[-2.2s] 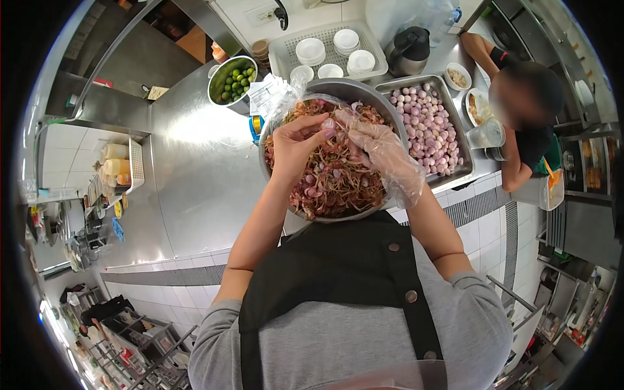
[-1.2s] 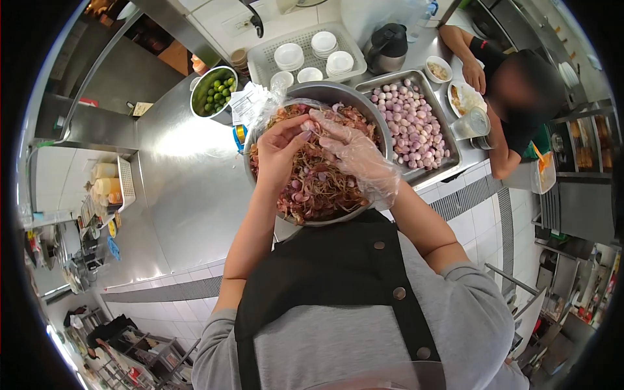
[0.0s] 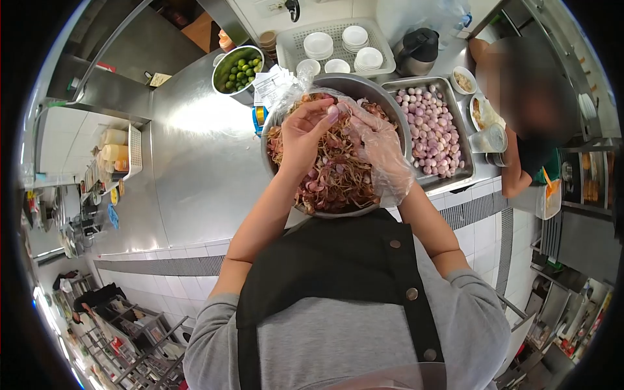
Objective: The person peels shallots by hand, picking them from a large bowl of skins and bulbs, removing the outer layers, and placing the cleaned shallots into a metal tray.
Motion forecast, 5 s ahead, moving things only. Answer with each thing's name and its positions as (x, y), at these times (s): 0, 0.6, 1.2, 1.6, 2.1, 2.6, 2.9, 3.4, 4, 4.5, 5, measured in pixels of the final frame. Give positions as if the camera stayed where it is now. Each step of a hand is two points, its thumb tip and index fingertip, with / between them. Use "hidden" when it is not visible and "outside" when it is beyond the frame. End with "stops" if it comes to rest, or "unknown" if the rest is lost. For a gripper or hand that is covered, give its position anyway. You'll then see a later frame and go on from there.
small paring knife: (351, 112) (349, 116) (350, 117) (358, 112) hidden hidden hidden hidden (390, 115) (372, 115) (351, 113)
left hand: (333, 114)/(330, 99) (330, 118)/(326, 101) (331, 118)/(329, 103) (326, 110)/(327, 98) (320, 108)/(324, 93) (328, 111)/(324, 84) (329, 96)/(333, 94) (322, 116)/(326, 112) (328, 100)/(329, 98) (342, 110)/(343, 103) (329, 110)/(331, 98)
right hand: (352, 118)/(343, 102) (347, 126)/(341, 103) (348, 120)/(339, 104) (354, 117)/(346, 100) (357, 116)/(348, 117) (393, 112)/(393, 113) (441, 106)/(447, 103) (412, 113)/(415, 105) (380, 119)/(382, 101) (377, 126)/(370, 101) (356, 125)/(349, 113)

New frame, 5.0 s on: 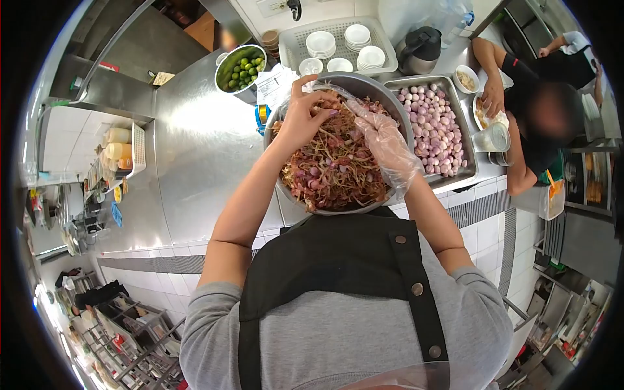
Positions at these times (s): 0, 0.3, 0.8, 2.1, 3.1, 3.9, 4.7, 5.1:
small paring knife: (353, 111) (348, 114) (348, 120) (346, 117) (337, 108) hidden hidden (367, 113)
small reddish shallot: (331, 106) (336, 113) (338, 118) (310, 110) (323, 110) hidden hidden hidden
left hand: (331, 108)/(333, 96) (336, 118)/(336, 106) (335, 122)/(332, 115) (313, 112)/(309, 102) (323, 111)/(319, 100) (345, 102)/(350, 94) (346, 111)/(349, 91) (341, 115)/(346, 98)
right hand: (357, 123)/(351, 111) (346, 121)/(342, 102) (348, 124)/(339, 111) (344, 118)/(335, 108) (337, 106)/(326, 102) (376, 109)/(365, 108) (379, 110)/(368, 106) (369, 125)/(360, 105)

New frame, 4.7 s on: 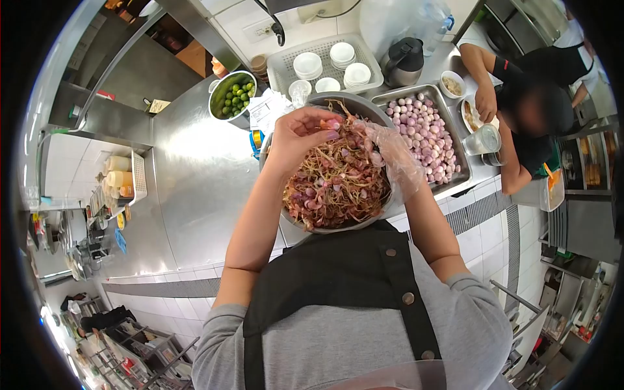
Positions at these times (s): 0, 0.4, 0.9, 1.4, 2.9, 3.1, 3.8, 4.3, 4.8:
right hand: (366, 127)/(357, 124) (357, 143)/(348, 124) (346, 146)/(338, 120) (354, 148)/(343, 125) (353, 148)/(340, 127) (350, 149)/(339, 128) (351, 144)/(340, 120) (355, 143)/(339, 124) (349, 151)/(336, 124)

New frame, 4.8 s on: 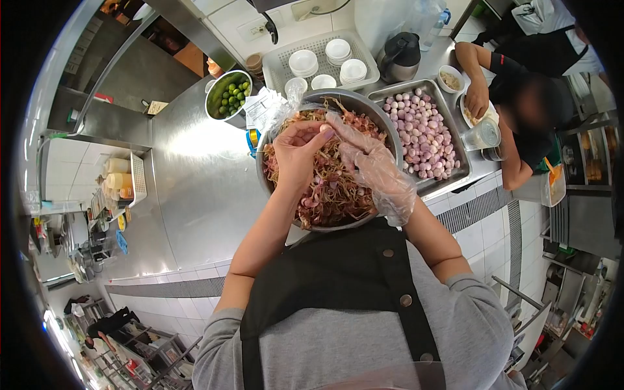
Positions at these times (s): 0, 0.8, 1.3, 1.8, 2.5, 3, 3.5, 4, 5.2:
small paring knife: (342, 136) (349, 131) (352, 131) (351, 126) (342, 142) (359, 146) (377, 137) (394, 128) (374, 116)
small pink shallot: (326, 129) (327, 124) (323, 126) (330, 125) (326, 136) (306, 122) hidden hidden hidden
left hand: (327, 129)/(323, 119) (329, 126)/(326, 112) (325, 126)/(321, 116) (330, 132)/(326, 116) (329, 141)/(321, 129) (306, 126)/(303, 112) (328, 126)/(325, 103) (353, 127)/(350, 122) (323, 136)/(320, 118)
right hand: (344, 148)/(329, 120) (349, 137)/(339, 117) (351, 139)/(341, 123) (354, 138)/(342, 114) (346, 151)/(331, 129) (360, 143)/(347, 131) (399, 126)/(399, 121) (388, 128)/(386, 118) (376, 115)/(366, 103)

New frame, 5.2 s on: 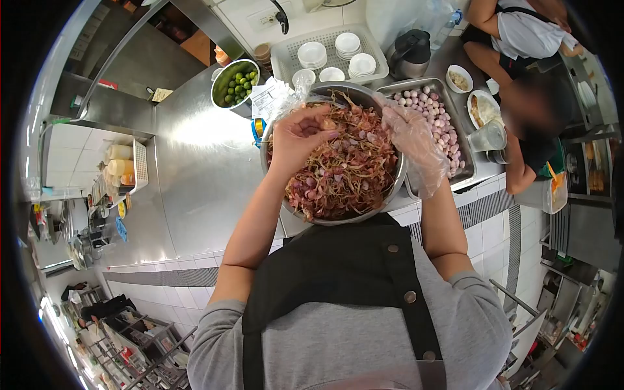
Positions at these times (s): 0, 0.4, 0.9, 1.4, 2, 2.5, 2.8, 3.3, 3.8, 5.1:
small paring knife: (383, 110) (347, 134) (344, 146) (343, 138) (357, 136) (342, 135) (366, 129) (371, 123) (354, 125) (374, 127)
tan-skinned shallot: (329, 125) (330, 133) (327, 141) (331, 134) (322, 124) (324, 132) (332, 139) (338, 137) (334, 129) (347, 138)
left hand: (331, 128)/(328, 110) (329, 139)/(327, 121) (325, 146)/(322, 133) (329, 141)/(325, 126) (323, 132)/(319, 113) (326, 136)/(317, 120) (334, 144)/(329, 129) (329, 134)/(333, 125) (331, 132)/(331, 119) (343, 143)/(343, 134)
right hand: (384, 109)/(375, 97) (340, 144)/(331, 117) (337, 154)/(326, 127) (339, 139)/(329, 121) (356, 141)/(343, 121) (339, 148)/(332, 116) (342, 136)/(339, 126) (349, 134)/(346, 129) (350, 128)/(347, 111) (353, 132)/(347, 135)

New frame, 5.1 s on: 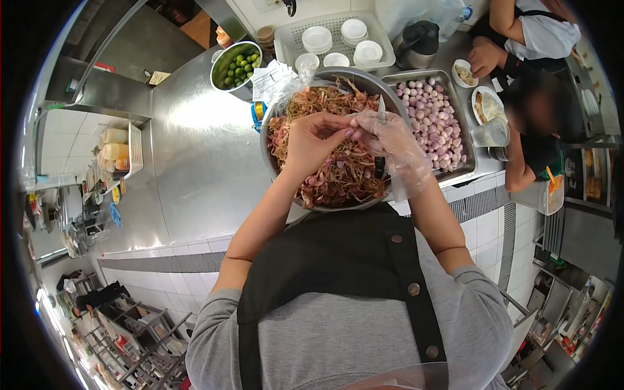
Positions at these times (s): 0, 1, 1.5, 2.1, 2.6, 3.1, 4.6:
small paring knife: (381, 115) (397, 111) (396, 114) (398, 117) (404, 116) hidden (351, 122)
brown-skinned shallot: hidden hidden hidden hidden (336, 101) (327, 105) (333, 113)
left hand: (348, 130)/(349, 120) (359, 101)/(359, 104) (363, 107)/(365, 104) (340, 102)/(340, 95) (339, 106)/(339, 92) (340, 118)/(341, 103) (334, 117)/(335, 107)
right hand: (360, 118)/(353, 122) (390, 115)/(393, 103) (389, 117)/(390, 108) (392, 118)/(391, 111) (396, 120)/(394, 110) (380, 105)/(381, 92) (344, 125)/(340, 108)

